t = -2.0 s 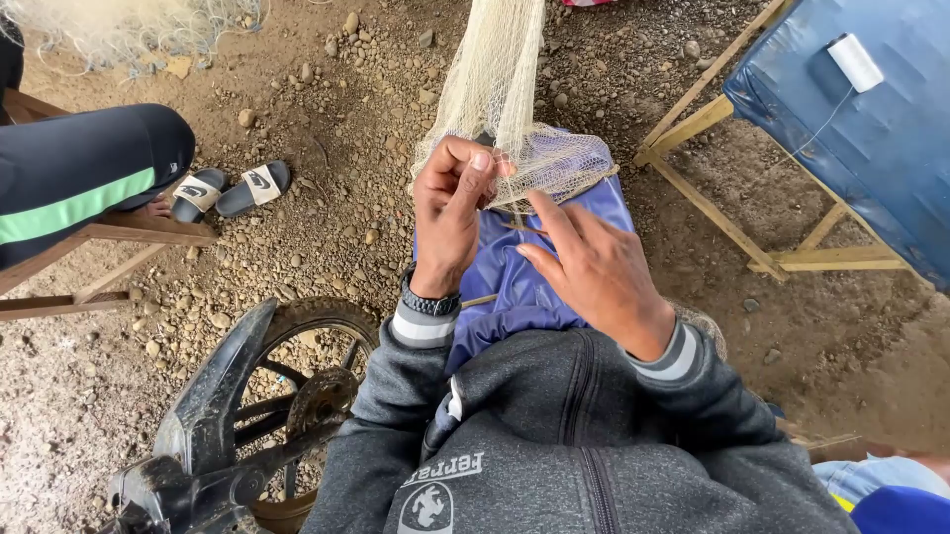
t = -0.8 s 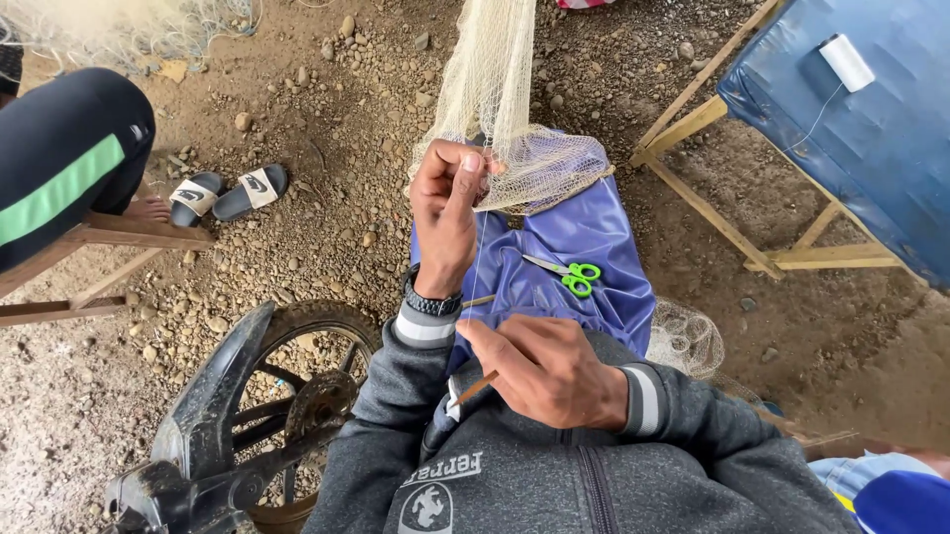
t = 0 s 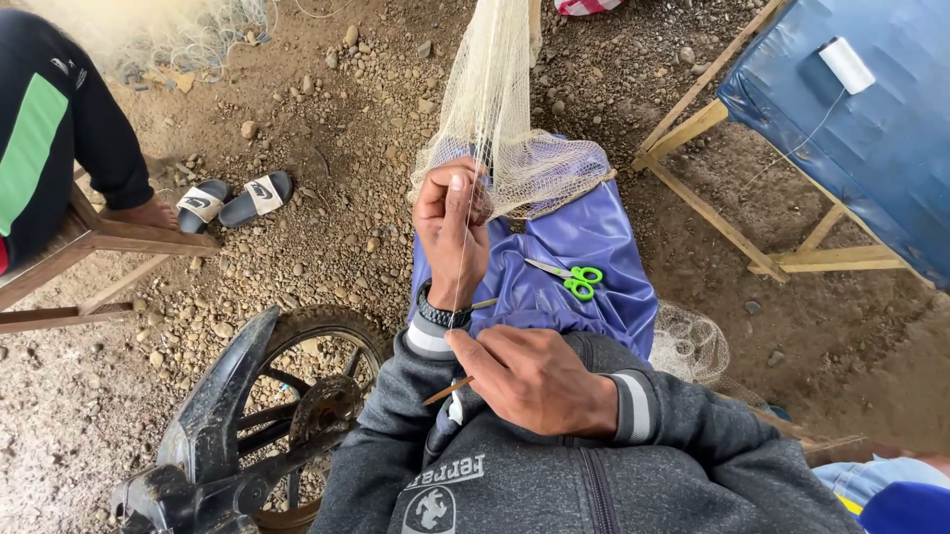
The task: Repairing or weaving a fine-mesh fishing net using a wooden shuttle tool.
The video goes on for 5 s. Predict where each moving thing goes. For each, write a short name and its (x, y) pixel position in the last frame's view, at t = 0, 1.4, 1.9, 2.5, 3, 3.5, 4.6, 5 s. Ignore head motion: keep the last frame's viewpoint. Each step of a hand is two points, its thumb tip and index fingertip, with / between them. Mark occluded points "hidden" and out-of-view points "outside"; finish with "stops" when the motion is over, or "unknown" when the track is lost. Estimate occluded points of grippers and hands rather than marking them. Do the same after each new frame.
cream fine-mesh fishing net: (493, 111) (484, 110) (483, 113) (491, 105) (493, 97) (495, 106) (510, 127) (503, 128)
pointed brown wooden netting shuttle: (450, 390) (500, 190) (499, 192) (458, 168) (489, 187) (520, 205) (516, 411) (541, 380)
left hand: (459, 178)/(471, 186) (456, 182)/(463, 190) (454, 184)/(461, 191) (474, 190)/(477, 193) (495, 191)/(495, 183) (485, 192)/(488, 189) (495, 229)/(506, 235) (469, 208)/(475, 178)
right hand: (463, 363)/(450, 333) (527, 194)/(523, 184) (530, 199)/(523, 197) (495, 186)/(474, 160) (524, 137)/(507, 134) (527, 196)/(522, 186) (522, 379)/(497, 367) (524, 351)/(491, 343)

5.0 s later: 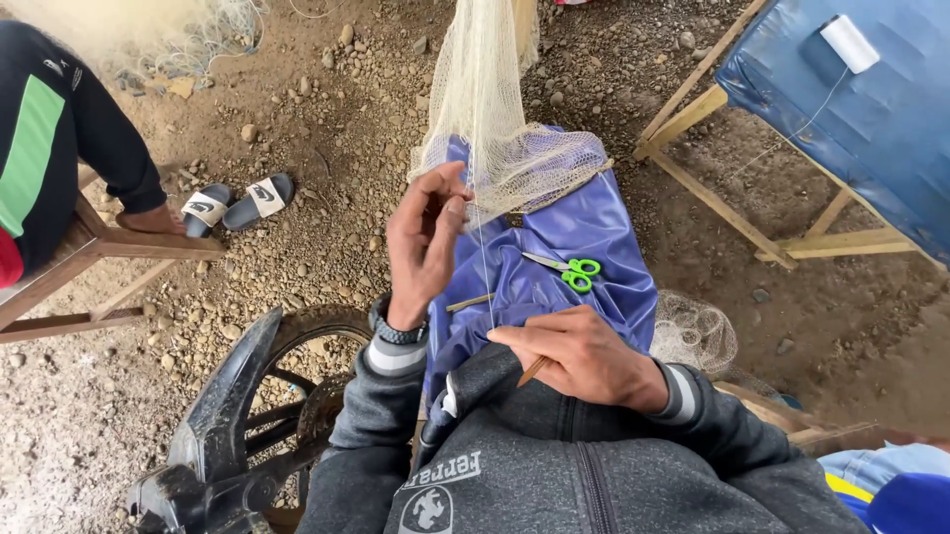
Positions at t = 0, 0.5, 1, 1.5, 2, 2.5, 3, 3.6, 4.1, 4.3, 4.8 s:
cream fine-mesh fishing net: (487, 119) (482, 119) (486, 117) (485, 116) (526, 102) (534, 105) (507, 120) (513, 116) (517, 112) (514, 118) (518, 111)
pointed brown wooden netting shuttle: (533, 371) (503, 382) (448, 363) (573, 374) (722, 386) hidden hidden hidden (703, 362) (705, 379) (711, 430)
left hand: (456, 201)/(461, 170) (451, 190)/(452, 186) (465, 182)/(473, 180) (466, 185)/(467, 170) (499, 152)/(500, 134) (504, 113)/(510, 113) (447, 219)/(444, 232) (476, 306)/(468, 296) (446, 209)/(459, 215) (464, 205)/(482, 208) (504, 198)/(495, 201)
right hand: (515, 342)/(482, 336) (491, 345)/(453, 326) (455, 332)/(423, 310) (541, 359)/(497, 338) (657, 368)/(627, 359) (672, 355)/(648, 347) (622, 324)/(596, 307) (606, 299)/(591, 265) (643, 351)/(617, 332) (629, 362)/(596, 335) (636, 412)/(600, 394)

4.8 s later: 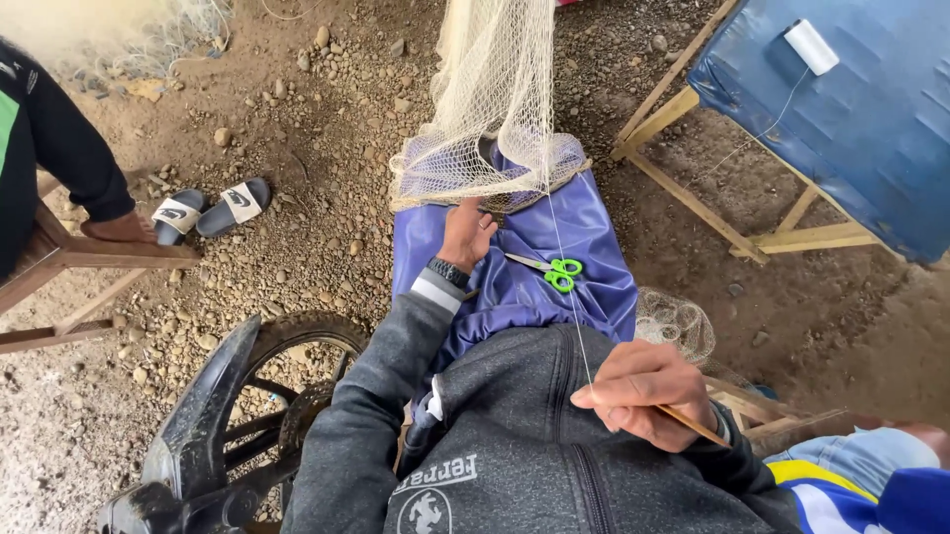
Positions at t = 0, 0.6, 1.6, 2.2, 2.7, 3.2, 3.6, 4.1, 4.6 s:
cream fine-mesh fishing net: (494, 111) (489, 119) (465, 157) (521, 165) (512, 197) (504, 212) stops
pointed brown wooden netting shuttle: (687, 423) (630, 381) (529, 197) (696, 287) (679, 325) stops
left hand: (483, 198)/(474, 202) (470, 209)/(481, 160) (459, 250)/(516, 274) (331, 250)/(360, 236) (365, 227)/(404, 295) (396, 243)/(399, 315) (395, 246)/(397, 316) (397, 260)/(400, 323) (401, 267)/(409, 298)
right hand: (614, 408)/(579, 391) (573, 368)/(544, 358) (511, 211)/(479, 213) (638, 293)/(647, 280) (610, 318)/(620, 318) (607, 327)/(627, 324) (613, 337)/(618, 325) (616, 334)/(613, 331) (602, 333)/(609, 331)

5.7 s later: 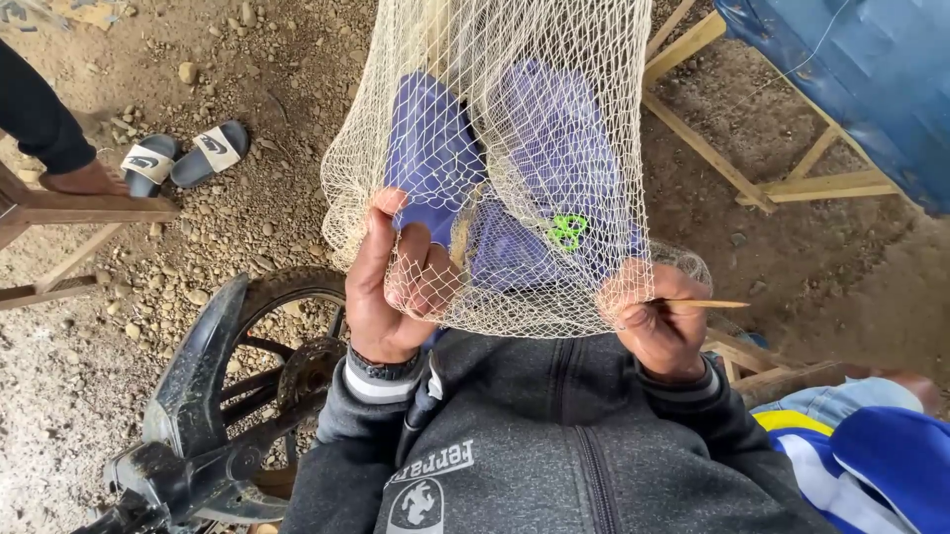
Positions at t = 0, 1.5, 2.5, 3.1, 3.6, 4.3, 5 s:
cream fine-mesh fishing net: (502, 171) (498, 171) (498, 170) (478, 107) (436, 65) (431, 78) (430, 101)
pointed brown wooden netting shuttle: (701, 304) (697, 299) (692, 296) (647, 206) (611, 175) (594, 194) (578, 116)
left hand: (377, 215)/(404, 173) (375, 218)/(406, 171) (364, 194)/(393, 269) (430, 171)/(472, 139) (298, 179)/(346, 186) (335, 257)/(325, 250) (406, 238)/(435, 226)
right hand: (615, 310)/(621, 297) (621, 313)/(623, 304) (618, 308)/(619, 296) (581, 212)/(577, 219) (557, 181)/(551, 190) (539, 204)/(545, 217) (528, 145)/(526, 154)

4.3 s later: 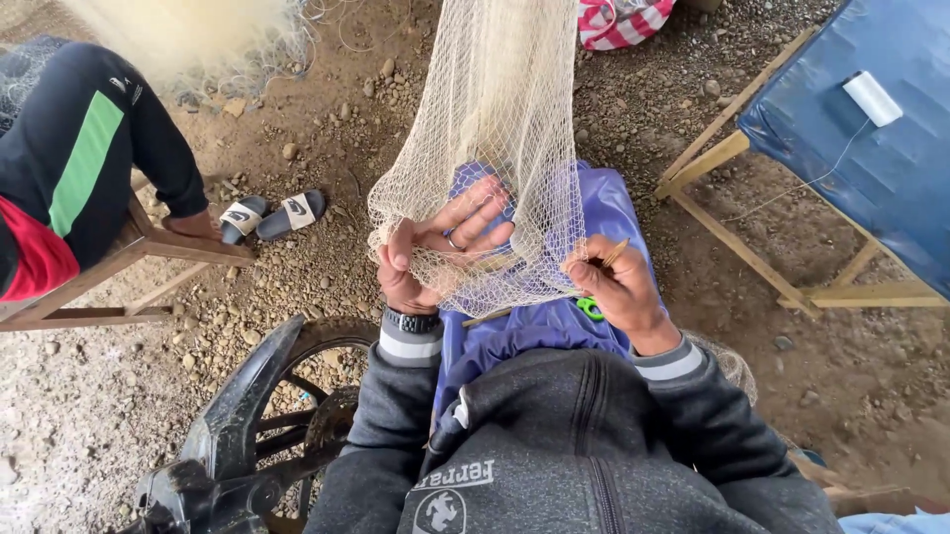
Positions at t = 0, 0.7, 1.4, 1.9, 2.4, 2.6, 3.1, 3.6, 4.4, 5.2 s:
cream fine-mesh fishing net: (490, 163) (487, 179) (481, 163) (484, 152) (444, 167) (447, 161) (440, 173) (431, 185) (447, 198) (446, 196)
pointed brown wooden netting shuttle: (610, 257) (597, 194) (597, 214) (611, 207) (494, 240) stops
flat pale bamboo gauge stick: (484, 317) (484, 317) (484, 317) (484, 317) (484, 317) (484, 317) hidden hidden (515, 244) (514, 245)
left hand: (401, 284)/(394, 278) (456, 277)/(480, 271) (437, 183)/(477, 168) (472, 159)/(480, 178) (444, 210)/(433, 179) (427, 174)/(456, 170) (431, 192)/(449, 193) (434, 213)/(448, 220) (461, 231)/(478, 236) (464, 230)/(479, 248)
right hand: (568, 268)/(572, 281) (561, 219)/(560, 227) (555, 233)/(554, 241) (572, 216)/(566, 220) (547, 235)/(537, 228) (534, 248)/(530, 227) (471, 330)/(473, 310) (511, 346)/(505, 345) (529, 247)/(534, 237) (522, 246)/(527, 236)

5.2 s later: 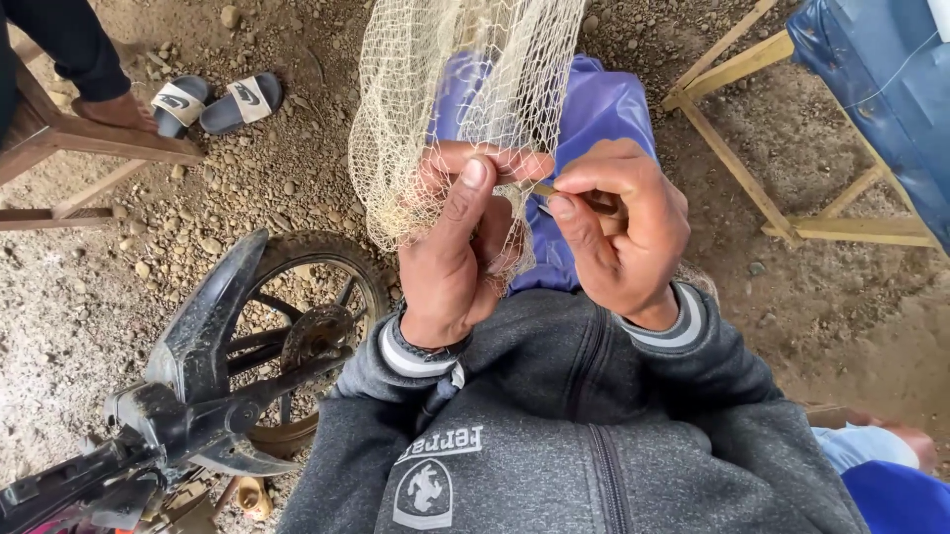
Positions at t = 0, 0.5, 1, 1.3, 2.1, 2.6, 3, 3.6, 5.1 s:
cream fine-mesh fishing net: (457, 116) (450, 117) (449, 116) (453, 114) (447, 107) (459, 105) (454, 95) (476, 85) (471, 86)
flat pale bamboo gauge stick: (546, 190) (542, 190) (542, 187) (527, 184) (525, 176) (528, 178) (544, 161) (559, 172) (553, 157)
left hand: (480, 166)/(500, 192) (475, 160)/(529, 166) (478, 163)/(493, 214) (483, 161)/(496, 211) (478, 171)/(509, 142) (499, 171)/(524, 140) (479, 135)/(510, 126) (497, 134)/(518, 136) (490, 125)/(511, 131)
right hand: (565, 198)/(568, 182) (561, 195)/(564, 185) (564, 189)/(560, 180) (552, 190)/(554, 177) (539, 171)/(560, 159) (545, 182)/(567, 173) (531, 231)/(530, 186) (527, 206)/(530, 199) (640, 244)/(630, 233)

